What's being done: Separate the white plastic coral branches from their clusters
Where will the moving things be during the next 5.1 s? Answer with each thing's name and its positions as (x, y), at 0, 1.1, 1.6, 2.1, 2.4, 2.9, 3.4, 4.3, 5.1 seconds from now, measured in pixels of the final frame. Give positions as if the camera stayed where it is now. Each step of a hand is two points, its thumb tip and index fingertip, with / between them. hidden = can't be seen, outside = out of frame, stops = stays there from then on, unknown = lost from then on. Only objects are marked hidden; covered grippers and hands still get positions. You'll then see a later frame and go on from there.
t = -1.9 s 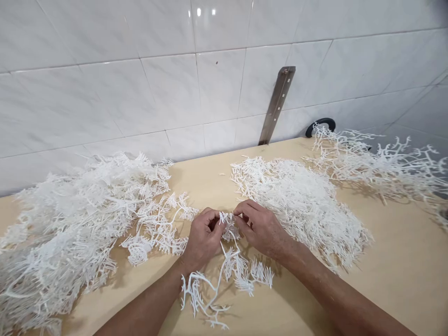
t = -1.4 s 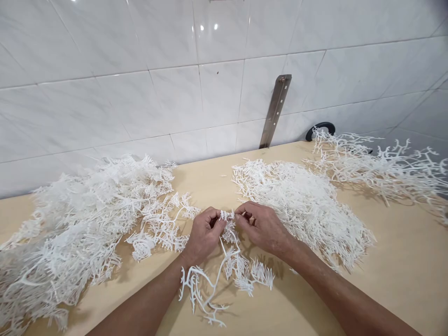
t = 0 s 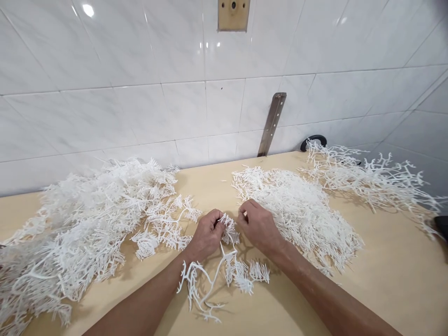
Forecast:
white plastic coral branch cluster: (227, 263) (229, 263) (230, 265) (231, 264) (231, 265) (233, 265) (233, 267) stops
right hand: (244, 212)/(242, 218) (237, 218)/(234, 222) (240, 217)/(237, 225) (264, 197)/(258, 195) (236, 217)/(236, 224) (234, 222)/(234, 225) (236, 223)/(238, 225) (238, 223)/(235, 228) (237, 222)/(237, 222)

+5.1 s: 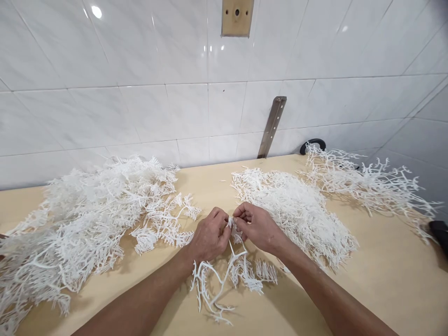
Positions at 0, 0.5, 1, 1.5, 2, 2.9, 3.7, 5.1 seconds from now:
right hand: (235, 220)/(235, 220) (238, 221)/(236, 224) (235, 222)/(231, 227) (261, 198)/(260, 198) (240, 215)/(236, 215) (236, 217)/(234, 227) (234, 217)/(232, 223) (241, 220)/(238, 227)

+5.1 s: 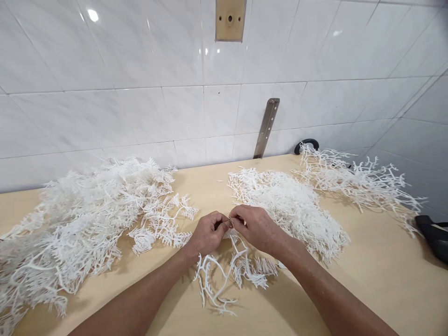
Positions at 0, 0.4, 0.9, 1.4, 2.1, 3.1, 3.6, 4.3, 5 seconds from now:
white plastic coral branch cluster: (234, 261) (235, 262) (233, 254) (232, 254) (235, 248) (237, 247) (239, 246) (238, 238) (233, 241)
left hand: (229, 224)/(229, 230) (230, 222)/(229, 231) (226, 212)/(226, 218) (226, 218)/(225, 213) (223, 215)/(222, 216) (224, 217)/(221, 220) (221, 217)/(220, 219) (225, 214)/(229, 217) (228, 213)/(230, 220)
right hand: (236, 218)/(234, 226) (244, 203)/(242, 211) (244, 204)/(240, 204) (236, 222)/(234, 226) (234, 218)/(233, 209) (233, 211)/(232, 216) (233, 210)/(233, 215) (242, 204)/(237, 205) (233, 214)/(231, 218)

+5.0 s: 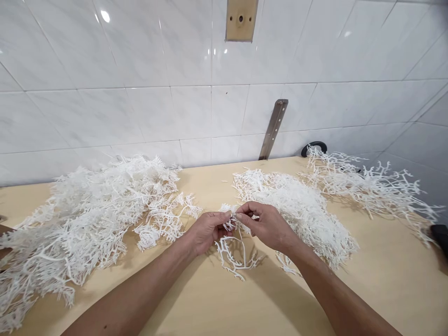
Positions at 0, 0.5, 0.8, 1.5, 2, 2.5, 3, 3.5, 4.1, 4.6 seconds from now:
white plastic coral branch cluster: (238, 241) (240, 240) (240, 240) (235, 243) (235, 241) (234, 240) (234, 224) (238, 230) (237, 236) (233, 237)
left hand: (233, 213)/(235, 220) (238, 220)/(238, 223) (240, 221)/(237, 226) (238, 217)/(235, 223) (240, 218)/(233, 226) (238, 217)/(230, 225) (223, 203)/(221, 213) (231, 211)/(229, 216) (232, 212)/(226, 220) (234, 214)/(226, 223)
right hand: (238, 214)/(236, 218) (240, 213)/(240, 221) (240, 215)/(240, 221) (238, 217)/(240, 226) (238, 219)/(241, 227) (237, 221)/(240, 230) (251, 199)/(251, 204) (248, 202)/(245, 202) (234, 214)/(233, 217) (235, 220)/(233, 226)

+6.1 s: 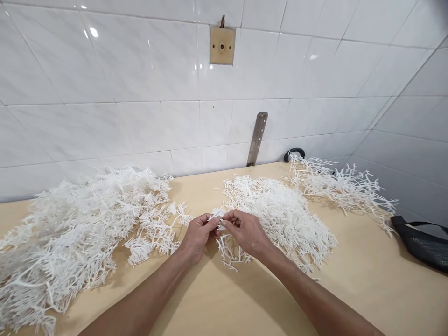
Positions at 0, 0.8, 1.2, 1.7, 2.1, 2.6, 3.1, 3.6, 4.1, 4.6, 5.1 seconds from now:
white plastic coral branch cluster: (227, 243) (224, 243) (222, 245) (226, 228) (226, 228) (226, 243) (225, 244) (222, 245) (221, 238) stops
left hand: (223, 216)/(221, 224) (223, 217)/(211, 231) (225, 220)/(211, 233) (215, 211)/(212, 222) (217, 212)/(216, 222) (221, 215)/(218, 226) (218, 214)/(216, 229) (223, 220)/(216, 230) (219, 216)/(212, 226) (221, 218)/(214, 227) (223, 221)/(214, 226)
right hand: (224, 221)/(222, 222) (224, 224)/(223, 231) (224, 227)/(223, 236) (233, 211)/(232, 214) (238, 209)/(235, 205) (222, 225)/(217, 228) (219, 225)/(218, 232) (223, 228)/(224, 235) (223, 223)/(224, 223) (219, 227)/(219, 231) (224, 228)/(223, 232)

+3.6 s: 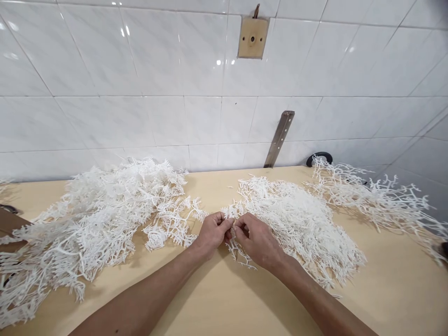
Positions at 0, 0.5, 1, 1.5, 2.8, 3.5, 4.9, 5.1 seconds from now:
white plastic coral branch cluster: (237, 243) (236, 236) (235, 238) (236, 236) (243, 226) (233, 210) (255, 254) (254, 262)
left hand: (239, 218)/(230, 227) (236, 214)/(227, 223) (238, 216)/(229, 224) (239, 219)/(229, 223) (235, 214)/(226, 221) (236, 215)/(228, 221) (239, 228)/(243, 229) (240, 229)/(243, 225)
right hand: (238, 227)/(238, 233) (239, 221)/(239, 221) (234, 225)/(233, 228) (239, 226)/(238, 230) (270, 203)/(269, 197) (237, 225)/(236, 233) (250, 216)/(249, 218) (246, 220)/(245, 220)

